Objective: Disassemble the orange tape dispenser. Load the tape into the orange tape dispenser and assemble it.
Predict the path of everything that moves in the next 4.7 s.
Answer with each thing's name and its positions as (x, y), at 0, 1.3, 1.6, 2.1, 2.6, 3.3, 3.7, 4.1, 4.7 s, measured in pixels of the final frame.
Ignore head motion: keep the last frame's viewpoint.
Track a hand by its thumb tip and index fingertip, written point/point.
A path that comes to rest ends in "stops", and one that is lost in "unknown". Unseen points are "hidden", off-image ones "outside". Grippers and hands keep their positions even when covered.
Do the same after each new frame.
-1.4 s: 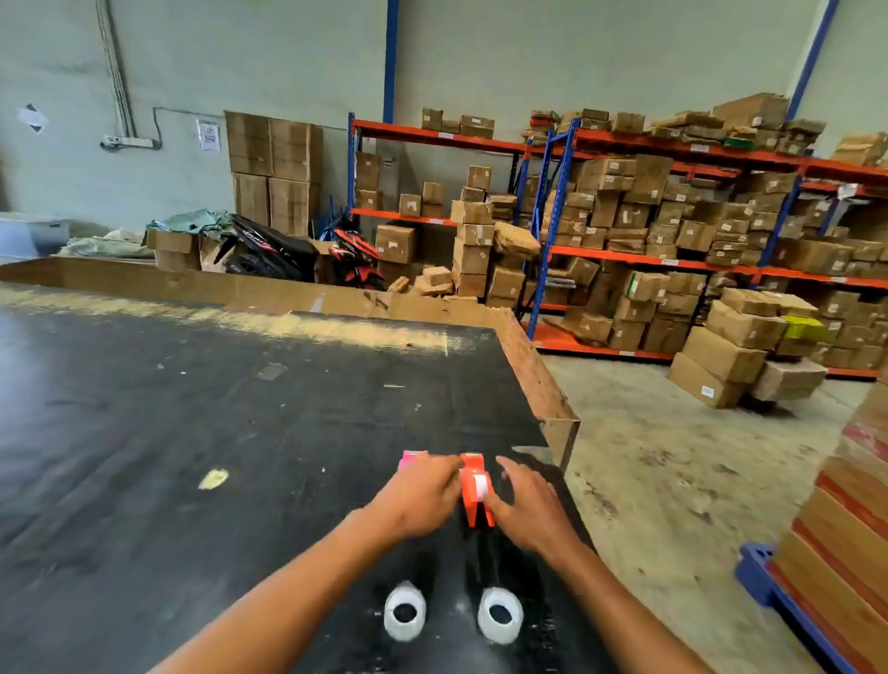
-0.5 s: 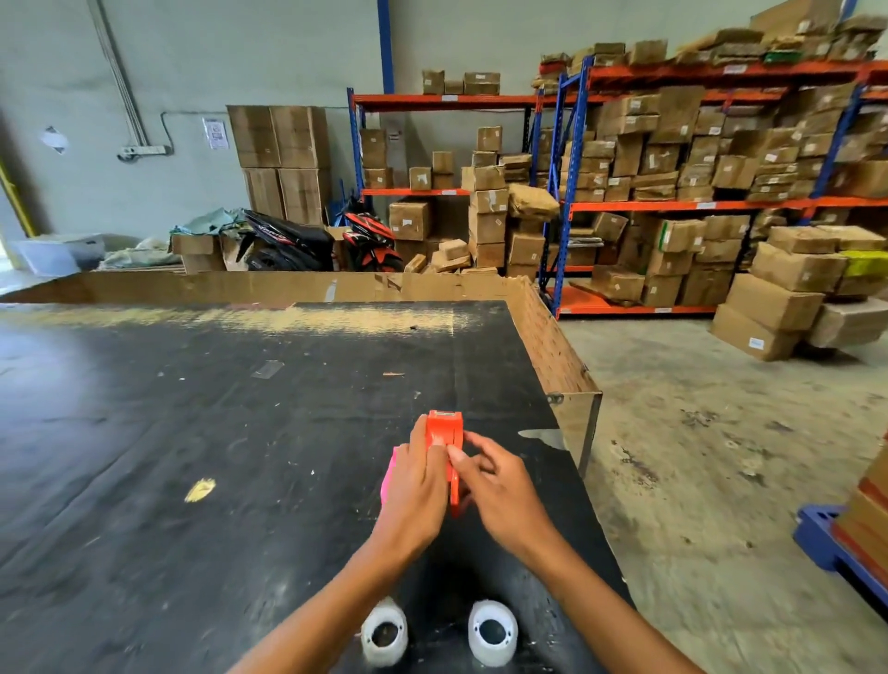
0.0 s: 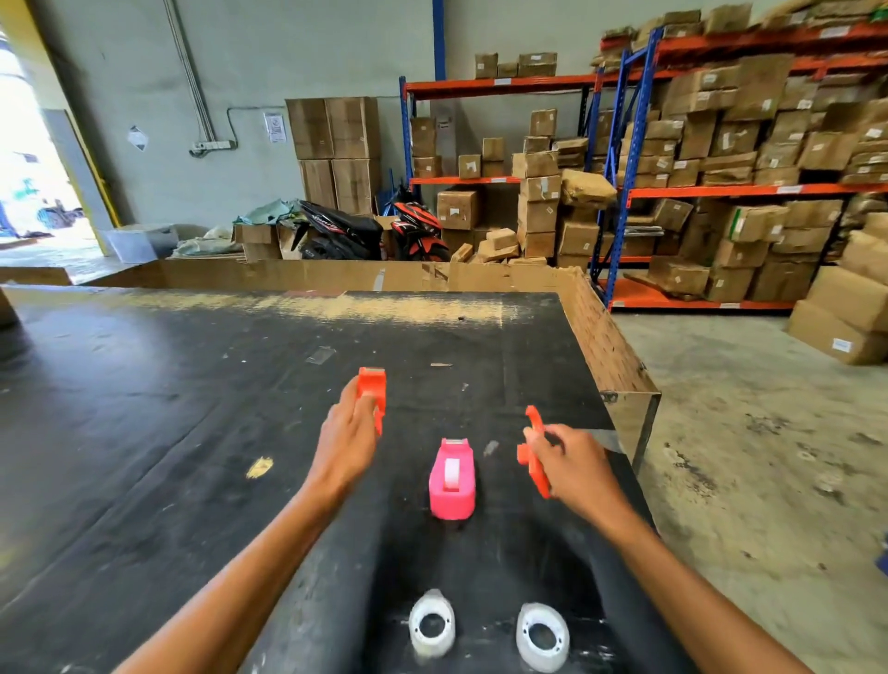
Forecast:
orange tape dispenser body: (372, 395) (479, 599) (397, 645) (316, 641) (409, 570) (409, 487) (453, 488) (474, 491) (465, 492)
orange dispenser side cover: (534, 452) (494, 496) (494, 496) (494, 496) (494, 496) (498, 472) (488, 482) (506, 497) (494, 511)
clear tape roll: (542, 636) (542, 636) (533, 629) (368, 627) (425, 574) (421, 494) (462, 496) (481, 506) (472, 507)
left hand: (364, 393)/(382, 386) (486, 580)/(497, 559) (402, 607)/(417, 586) (329, 612)/(354, 588) (407, 552)/(436, 562) (403, 474)/(422, 473) (446, 474)/(468, 480) (467, 481)/(484, 473) (456, 478)/(480, 470)
right hand: (528, 427)/(522, 442) outside/(646, 650) (503, 647)/(526, 597) (349, 650)/(374, 569) (400, 598)/(432, 527) (495, 481)/(494, 475) (486, 480)/(480, 462) (497, 497)/(490, 470) (488, 495)/(465, 486)

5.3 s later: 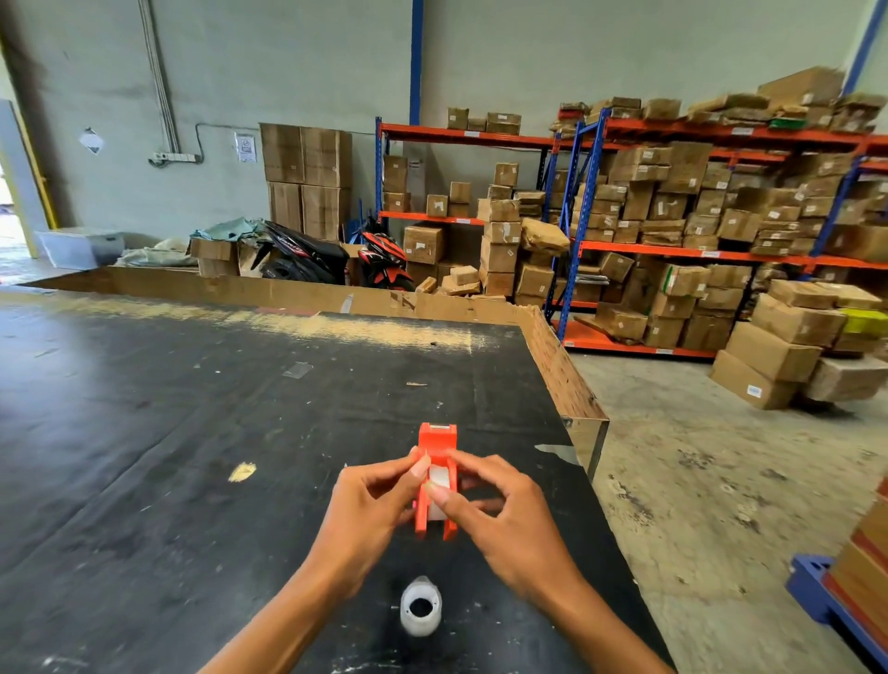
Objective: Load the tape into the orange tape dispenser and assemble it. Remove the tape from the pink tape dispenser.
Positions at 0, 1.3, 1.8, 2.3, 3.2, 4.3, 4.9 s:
orange tape dispenser body: (433, 472) (379, 547) (371, 568) (408, 546) (489, 481) (489, 471) (489, 471)
orange dispenser side cover: (452, 484) (379, 578) (367, 597) (411, 567) (509, 490) (499, 478) (499, 478)
clear tape roll: (438, 492) (331, 600) (301, 633) (366, 589) (503, 477) hidden hidden
left hand: (427, 462)/(445, 453) (347, 547)/(367, 513) (338, 573)/(366, 527) (402, 562)/(413, 513) (491, 484)/(511, 495) (445, 509)/(433, 484) (443, 503)/(430, 476)
right hand: (430, 486)/(432, 449) (356, 507)/(368, 507) (370, 494)/(376, 500) (419, 487)/(420, 497) (501, 466)/(497, 485) (439, 483)/(437, 486) (441, 474)/(451, 469)

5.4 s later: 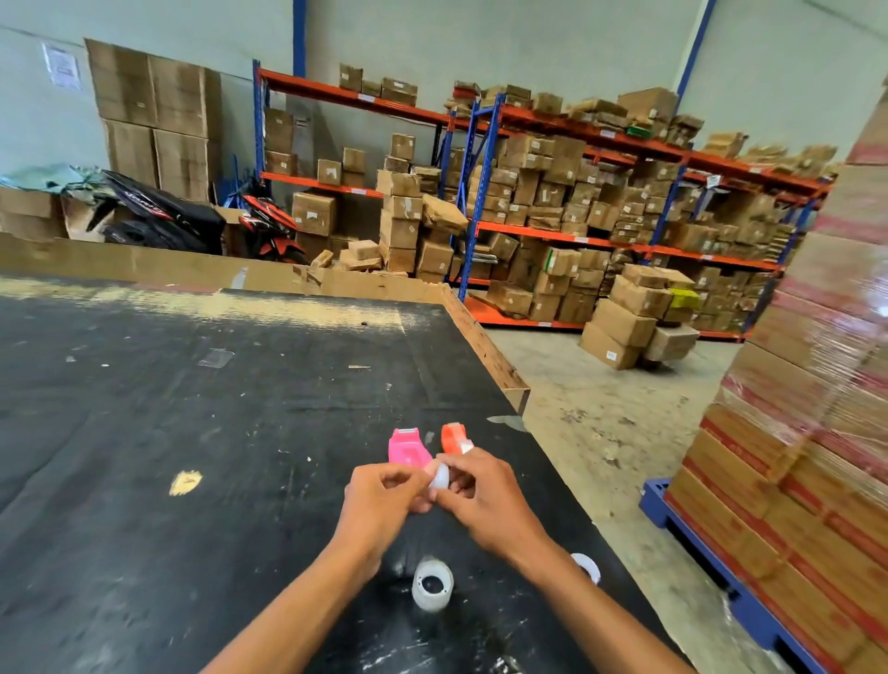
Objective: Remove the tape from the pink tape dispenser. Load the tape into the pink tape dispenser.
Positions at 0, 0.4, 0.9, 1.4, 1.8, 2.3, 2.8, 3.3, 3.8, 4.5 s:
clear tape roll: (431, 585) (431, 585) (431, 585) (431, 585) (421, 555) (410, 543) (425, 530) (432, 514) (454, 464) (422, 438)
white tape core: (438, 477) (459, 499) (504, 494) (501, 591) hidden hidden hidden (497, 583) stops
small clear plastic spindle: hidden (447, 504) (452, 506) (392, 529) (376, 549) (394, 545) (412, 533) (417, 516) hidden hidden
left hand: (433, 469)/(438, 484) (456, 491)/(461, 508) (453, 495)/(455, 502) (386, 525)/(394, 515) (367, 543)/(377, 534) (401, 547)/(408, 529) (418, 534)/(425, 522) (419, 515)/(434, 524) (432, 470)/(457, 470) (404, 458)/(411, 458)
right hand: (428, 493)/(419, 473) (452, 516)/(446, 484) (496, 512)/(489, 486) (470, 574)/(469, 545) (404, 572)/(417, 492) (405, 577)/(422, 460) (417, 564)/(436, 467) (428, 542)/(445, 458) (435, 473)/(437, 462) (420, 433)/(427, 439)

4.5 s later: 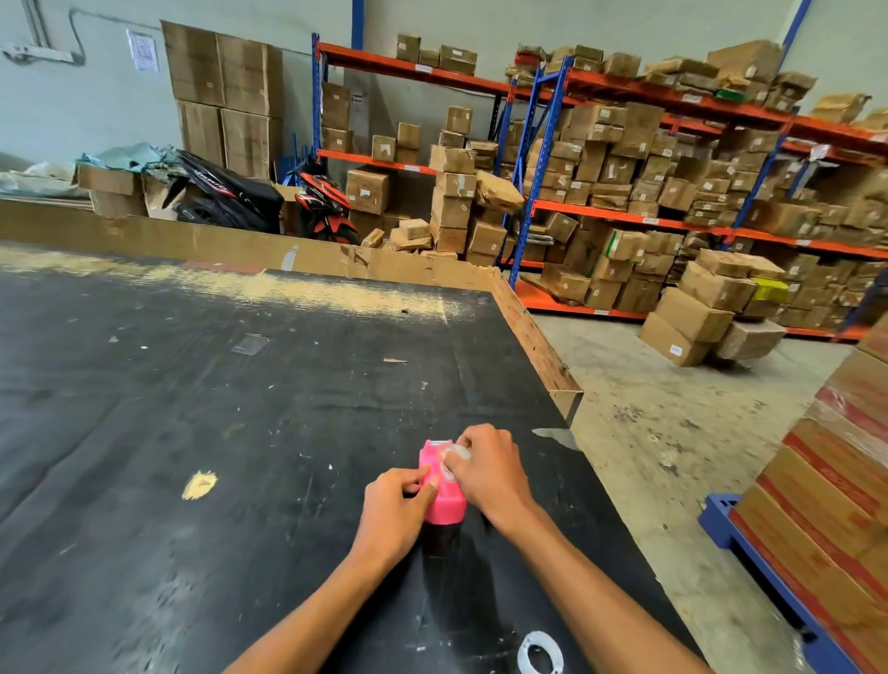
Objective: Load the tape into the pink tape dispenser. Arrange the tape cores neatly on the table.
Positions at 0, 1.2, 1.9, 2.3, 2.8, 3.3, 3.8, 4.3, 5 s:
clear tape roll: (454, 457) (446, 478) stops
left hand: (432, 480)/(440, 479) (422, 481)/(425, 463) (426, 481)/(431, 464) (424, 483)/(427, 464) (427, 480)/(429, 462) (420, 484)/(436, 452) (427, 478)/(437, 443) (430, 478)/(415, 429) outside/(553, 638)
right hand: (452, 453)/(459, 459) (445, 467)/(453, 471) (439, 469)/(442, 456) (444, 457)/(433, 453) (440, 436)/(440, 436) (431, 438)/(429, 439) (434, 433)/(431, 437) (504, 432)/(499, 438) (614, 671)/(603, 625)

